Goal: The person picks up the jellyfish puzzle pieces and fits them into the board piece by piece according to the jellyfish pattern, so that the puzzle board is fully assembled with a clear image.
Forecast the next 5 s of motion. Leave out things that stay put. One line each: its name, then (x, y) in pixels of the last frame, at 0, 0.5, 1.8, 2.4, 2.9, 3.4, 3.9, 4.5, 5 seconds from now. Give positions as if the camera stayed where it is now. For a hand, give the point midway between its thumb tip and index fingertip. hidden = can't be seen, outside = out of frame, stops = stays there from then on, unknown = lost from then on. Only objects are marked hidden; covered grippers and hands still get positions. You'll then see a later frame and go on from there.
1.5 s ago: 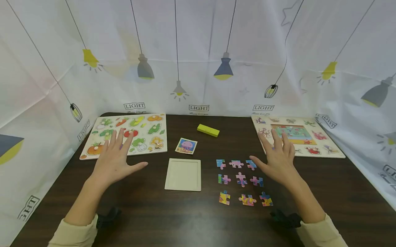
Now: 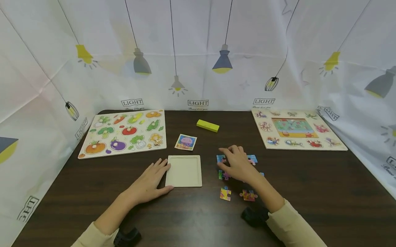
blue and pink corner puzzle piece: (220, 158) (220, 158) (219, 155) (207, 159) (196, 161) (185, 163) (178, 162) (174, 163) (174, 164)
right hand: (224, 156) (227, 157) (227, 152) (217, 155) (207, 157) (196, 159) (188, 158) stops

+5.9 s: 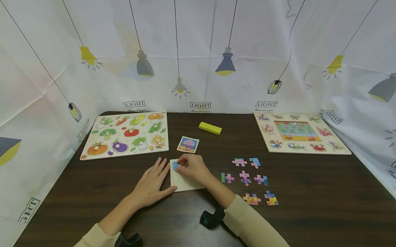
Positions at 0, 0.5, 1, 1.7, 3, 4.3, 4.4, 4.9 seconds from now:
pink jellyfish head puzzle piece: (239, 162) (239, 162) (239, 162) (239, 162) (239, 162) (237, 158) (235, 157) (224, 157)
right hand: (184, 165) (184, 166) (184, 165) (201, 160) (240, 155) (238, 155) (237, 154) (229, 153)

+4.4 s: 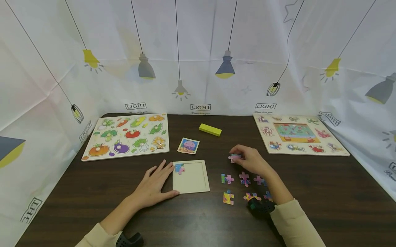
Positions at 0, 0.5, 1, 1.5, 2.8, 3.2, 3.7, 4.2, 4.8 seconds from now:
pink jellyfish head puzzle piece: (235, 158) (224, 158) (208, 159) (194, 163) (188, 167) stops
right hand: (237, 155) (229, 154) (214, 156) (201, 160) (197, 164) stops

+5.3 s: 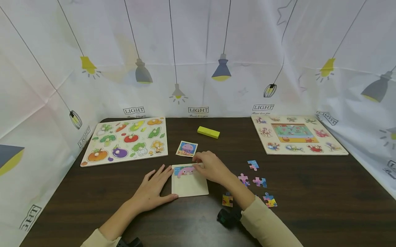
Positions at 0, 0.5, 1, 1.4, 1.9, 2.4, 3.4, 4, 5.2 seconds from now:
blue and pink corner puzzle piece: (253, 165) (253, 165) (253, 165) (253, 164) (253, 164) (252, 163) (243, 161) (227, 160) (200, 169)
right hand: (201, 163) (220, 158) (244, 158) (254, 159) (256, 161) (257, 162) (250, 157) (233, 156) (205, 166)

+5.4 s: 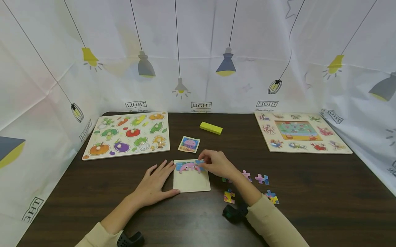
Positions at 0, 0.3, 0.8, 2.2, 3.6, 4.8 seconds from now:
green and pink edge puzzle piece: (226, 180) (226, 180) (226, 180) (226, 180) (229, 178) (210, 170)
right hand: (206, 162) (206, 162) (205, 163) (227, 167) (234, 176) (217, 167)

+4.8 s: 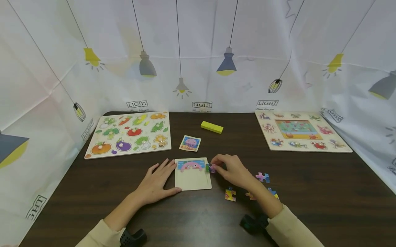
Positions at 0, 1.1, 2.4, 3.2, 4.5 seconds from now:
green and pink edge puzzle piece: (211, 168) (184, 173) stops
right hand: (218, 165) (193, 168) (190, 170) (191, 170) (232, 165)

